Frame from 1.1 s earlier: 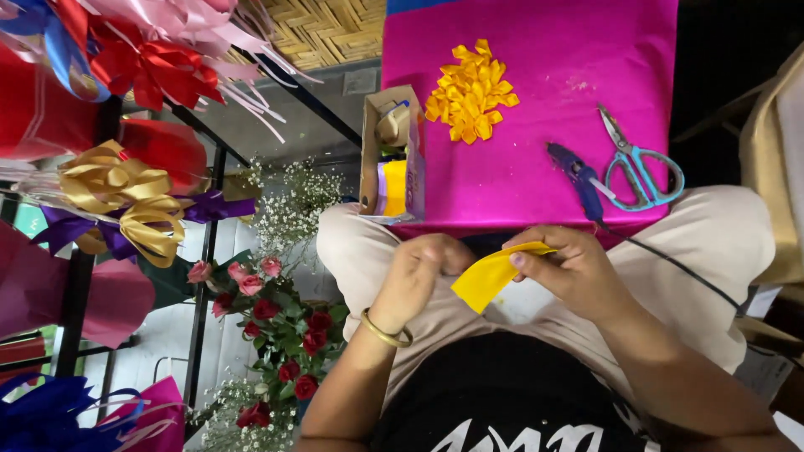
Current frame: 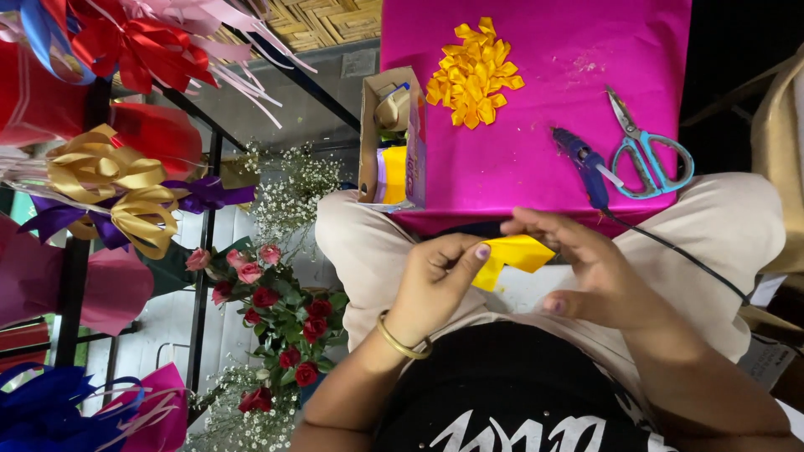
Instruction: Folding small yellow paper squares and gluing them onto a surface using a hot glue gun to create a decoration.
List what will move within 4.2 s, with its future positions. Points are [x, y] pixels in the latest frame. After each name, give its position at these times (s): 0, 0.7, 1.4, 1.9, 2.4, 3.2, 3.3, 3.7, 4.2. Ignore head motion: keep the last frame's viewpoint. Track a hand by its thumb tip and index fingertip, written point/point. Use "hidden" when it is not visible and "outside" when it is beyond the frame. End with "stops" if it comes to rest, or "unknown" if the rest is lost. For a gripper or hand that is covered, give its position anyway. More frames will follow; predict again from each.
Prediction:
yellow ribbon piece: [509, 256] [507, 269] [517, 265] [506, 264] [511, 267] [518, 286] [520, 297] [509, 246] [505, 264]
left hand: [487, 247]/[498, 250] [493, 253]/[503, 261] [504, 256]/[508, 254] [495, 246]/[505, 248] [497, 248]/[510, 253] [499, 278]/[503, 263] [501, 295]/[502, 273] [487, 255]/[491, 261] [504, 289]/[494, 233]
right hand: [532, 299]/[516, 222] [515, 261]/[513, 259] [516, 257]/[519, 246] [516, 270]/[497, 249] [523, 257]/[516, 247] [521, 275]/[512, 268] [517, 284]/[508, 279] [527, 281]/[520, 243] [506, 277]/[522, 288]

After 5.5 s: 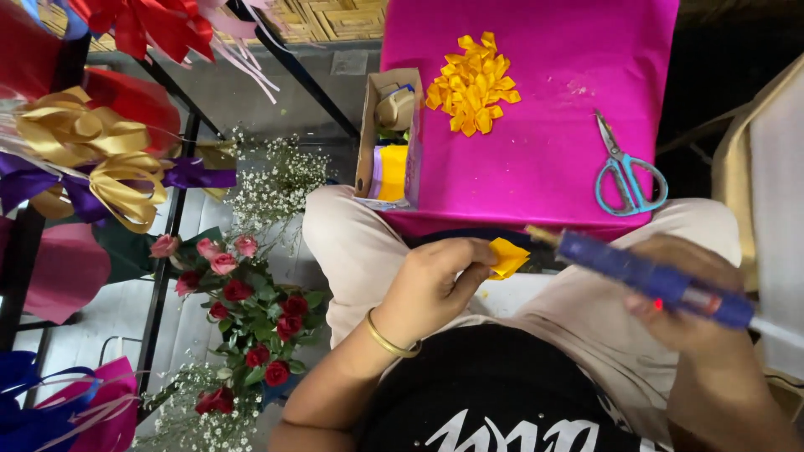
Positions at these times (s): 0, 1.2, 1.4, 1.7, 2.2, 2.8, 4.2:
blue hot glue gun: [647, 276] [614, 298] [617, 297] [616, 290] [580, 162] [572, 172] [572, 172]
left hand: [487, 265]/[492, 261] [479, 267]/[484, 266] [476, 267]/[481, 264] [472, 265]/[476, 266] [492, 267]/[477, 226] [506, 267]/[496, 234] [510, 279]/[506, 269]
right hand: [624, 287]/[623, 268] [592, 311]/[613, 297] [597, 310]/[615, 295] [595, 302]/[613, 291] [569, 173]/[582, 168] [580, 257]/[569, 221] [531, 274]/[531, 223]

